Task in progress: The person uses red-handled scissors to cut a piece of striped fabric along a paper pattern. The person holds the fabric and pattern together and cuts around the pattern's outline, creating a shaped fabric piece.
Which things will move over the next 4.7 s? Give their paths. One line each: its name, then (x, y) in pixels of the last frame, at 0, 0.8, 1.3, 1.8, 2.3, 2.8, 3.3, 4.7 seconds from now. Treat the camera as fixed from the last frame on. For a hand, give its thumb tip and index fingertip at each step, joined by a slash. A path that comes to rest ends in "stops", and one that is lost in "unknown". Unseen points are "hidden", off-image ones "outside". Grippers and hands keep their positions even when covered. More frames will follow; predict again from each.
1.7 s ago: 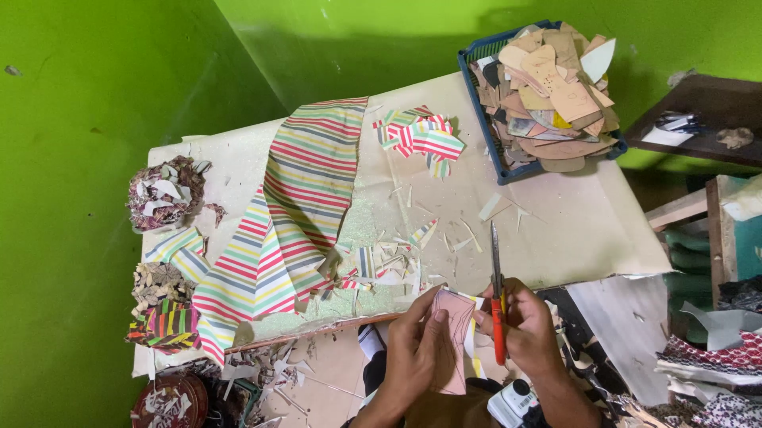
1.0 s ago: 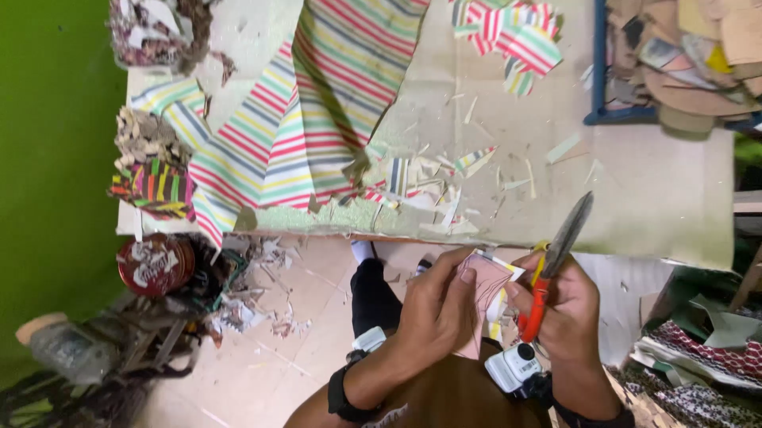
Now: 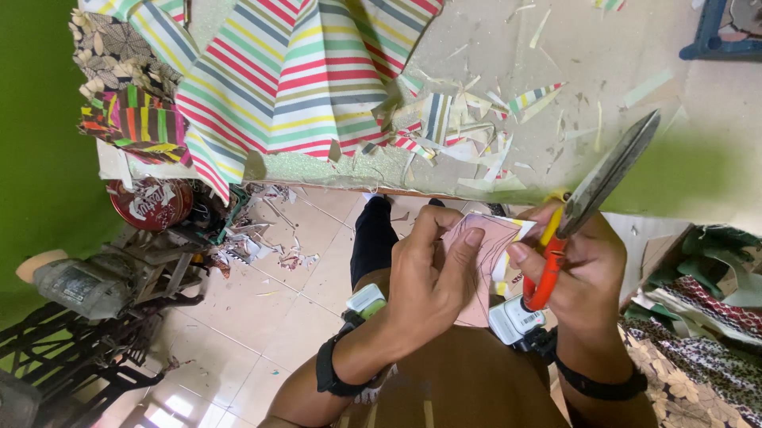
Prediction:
scissors with red and yellow handles: (563, 228) (503, 150) (474, 190) (454, 190) (446, 193) (443, 194) (432, 191) (449, 215)
pink paper pattern with striped fabric piece: (486, 264) (351, 208) (305, 189) (298, 187) (299, 183) (308, 180) (297, 183) (307, 207)
left hand: (477, 231)/(466, 229) (353, 157)/(363, 149) (327, 141)/(336, 119) (322, 139)/(337, 108) (329, 132)/(340, 105) (334, 134)/(349, 109) (326, 135)/(339, 112) (339, 161)/(349, 142)
right hand: (516, 249)/(534, 223) (494, 193)/(469, 172) (478, 206)/(459, 199) (469, 197)/(438, 202) (459, 247)/(433, 216) (477, 255)/(432, 205) (465, 269)/(424, 213) (493, 287)/(444, 244)

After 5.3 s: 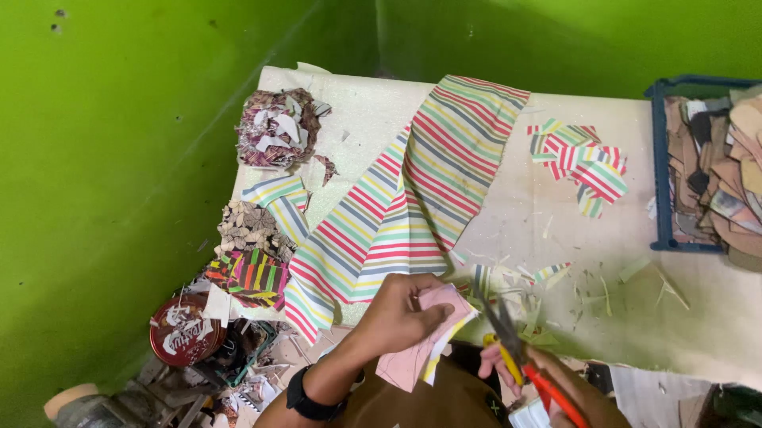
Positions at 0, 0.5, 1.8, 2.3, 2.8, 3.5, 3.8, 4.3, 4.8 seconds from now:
scissors with red and yellow handles: (512, 347) (530, 310) (686, 368) (719, 339) (747, 327) (733, 338) (599, 317) (647, 359) (619, 365)
pink paper pattern with striped fabric piece: (425, 335) (398, 329) (485, 328) (542, 343) (568, 353) (574, 359) (580, 361) (578, 366) (572, 369)
left hand: (448, 309)/(448, 298) (418, 299)/(421, 289) (495, 295)/(495, 287) (549, 310)/(546, 303) (575, 319)/(571, 312) (582, 325)/(578, 315) (587, 328)/(582, 317) (593, 336)/(583, 318) (588, 339)/(578, 327)
right hand: (526, 397)/(484, 353) (515, 331)/(526, 320) (692, 375)/(643, 333) (699, 365)/(691, 323) (730, 355)/(706, 319) (713, 358)/(692, 330) (608, 341)/(603, 331) (690, 408)/(625, 370) (631, 366)/(599, 370)

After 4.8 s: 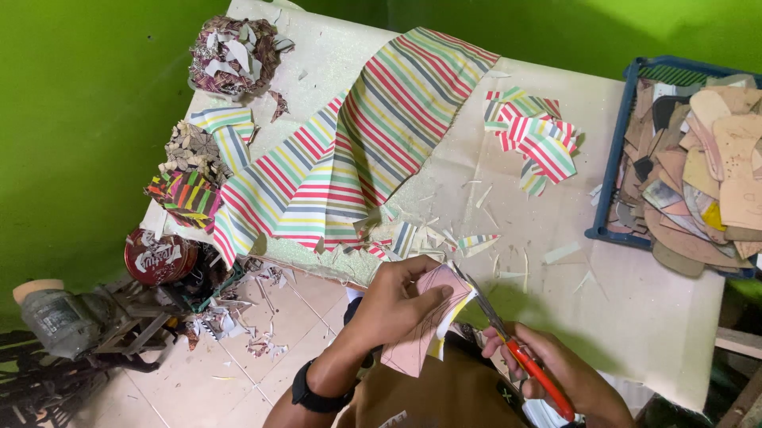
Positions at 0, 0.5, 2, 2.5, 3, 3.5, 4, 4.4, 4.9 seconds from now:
scissors with red and yellow handles: (505, 335) (501, 334) (500, 334) (501, 330) (521, 301) (528, 254) (539, 248) (533, 271) (524, 302)
pink paper pattern with striped fabric piece: (426, 319) (428, 321) (421, 321) (422, 319) (433, 272) (472, 260) (484, 251) (464, 238) (474, 230)
left hand: (447, 293)/(447, 281) (451, 295)/(449, 291) (445, 294)/(444, 292) (442, 293)/(441, 286) (428, 231)/(429, 223) (471, 222)/(471, 216) (477, 263)/(482, 250) (464, 254)/(463, 231) (494, 248)/(486, 234)
right hand: (513, 337)/(487, 338) (509, 335)/(487, 346) (509, 346)/(492, 353) (531, 400)/(489, 346) (516, 355)/(500, 301) (488, 292)/(503, 270) (499, 279)/(516, 261) (525, 294)/(520, 277) (524, 343)/(492, 286)

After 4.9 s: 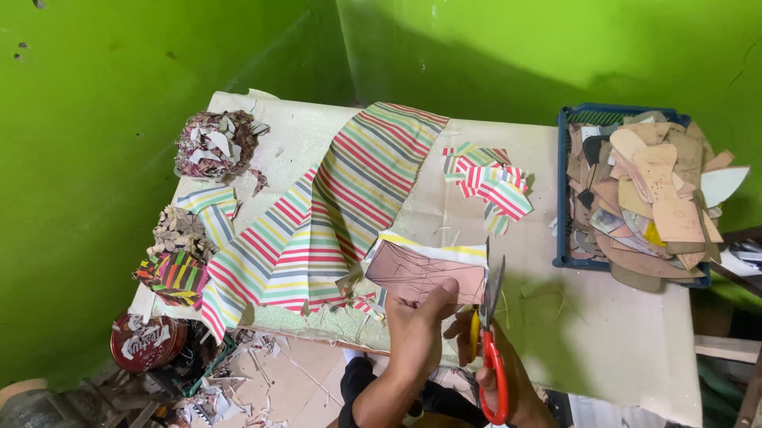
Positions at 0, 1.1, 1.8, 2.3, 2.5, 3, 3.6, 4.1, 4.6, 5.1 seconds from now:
scissors with red and yellow handles: (487, 333) (468, 329) (469, 326) (473, 325) (475, 324) (480, 322) (482, 318) (490, 312) (495, 310) (520, 332)
pink paper pattern with striped fabric piece: (429, 271) (407, 275) (406, 278) (412, 277) (415, 278) (416, 276) (423, 274) (432, 270) (443, 263) (426, 252)
left hand: (448, 285)/(441, 273) (431, 282)/(428, 275) (430, 283)/(423, 273) (435, 283)/(428, 275) (436, 283)/(429, 275) (439, 285)/(434, 276) (444, 283)/(438, 272) (453, 280)/(448, 271) (464, 274)/(457, 268) (447, 269)/(426, 255)
right hand: (488, 374)/(459, 321) (466, 375)/(445, 334) (464, 381)/(454, 336) (471, 384)/(465, 352) (471, 382)/(465, 347) (496, 390)/(456, 327) (498, 388)/(469, 337) (506, 383)/(469, 326) (504, 377)/(474, 327) (548, 401)/(496, 336)

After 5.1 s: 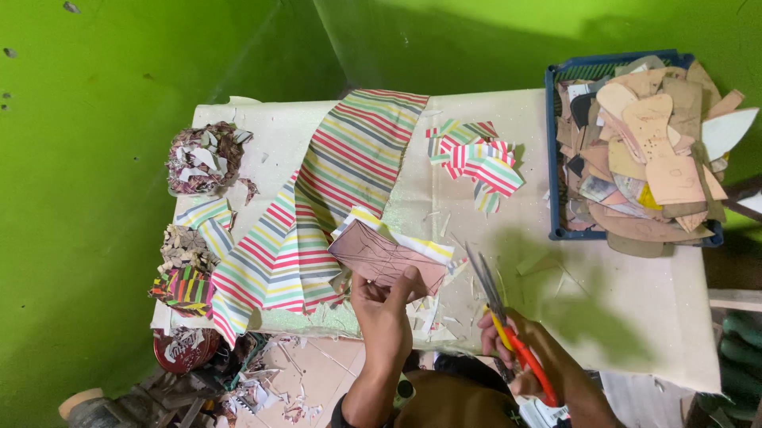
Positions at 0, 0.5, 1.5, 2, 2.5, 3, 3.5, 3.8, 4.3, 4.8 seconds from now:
scissors with red and yellow handles: (501, 321) (481, 347) (432, 374) (419, 362) (417, 355) (420, 349) (420, 345) (411, 345) (415, 339) (408, 338)
pink paper pattern with striped fabric piece: (389, 256) (346, 279) (322, 305) (333, 307) (340, 298) (339, 293) stops
left hand: (410, 271)/(391, 257) (360, 293)/(343, 271) (332, 324)/(324, 308) (342, 326)/(334, 303) (348, 317)/(341, 300) (347, 310)/(340, 293) (350, 305)/(343, 286) stops
right hand: (527, 392)/(482, 326) (491, 348)/(480, 369) (450, 417)/(434, 392) (438, 422)/(424, 373) (429, 416)/(424, 369) (431, 406)/(425, 371) (426, 400)/(426, 365) (434, 414)/(415, 358) (417, 377)/(427, 365) (421, 409)/(419, 366)

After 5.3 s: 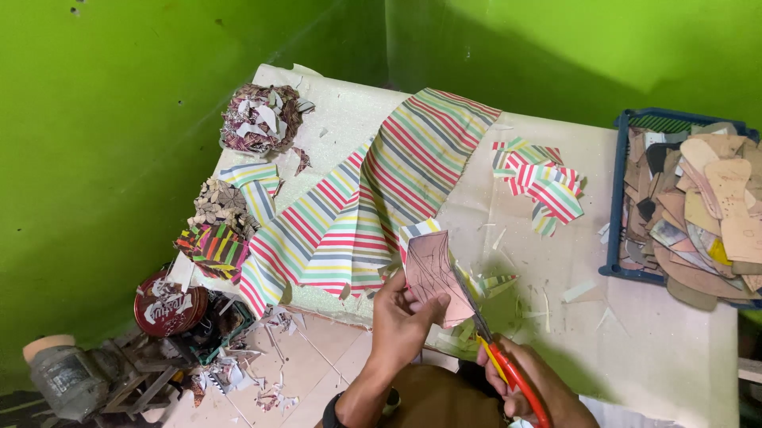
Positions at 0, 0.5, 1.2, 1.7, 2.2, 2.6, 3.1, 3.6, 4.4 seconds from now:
scissors with red and yellow handles: (486, 336) (488, 338) (488, 339) (489, 345) (484, 352) (482, 353) (493, 362) (500, 326) (500, 327)
pink paper pattern with striped fabric piece: (436, 277) (442, 283) (443, 286) (443, 292) (439, 299) (439, 306) (421, 293) (445, 306) (438, 305)
left hand: (444, 298)/(437, 272) (451, 306)/(445, 278) (453, 308)/(448, 283) (452, 313)/(447, 285) (449, 322)/(445, 295) (447, 329)/(443, 300) (432, 316)/(425, 284) (454, 328)/(450, 297) (435, 303)/(438, 296)
right hand: (510, 410)/(479, 365) (521, 418)/(476, 362) outside/(474, 360) outside/(476, 366) outside/(472, 372) outside/(467, 374) (490, 411)/(492, 387) (485, 348)/(491, 329) (486, 356)/(490, 327)

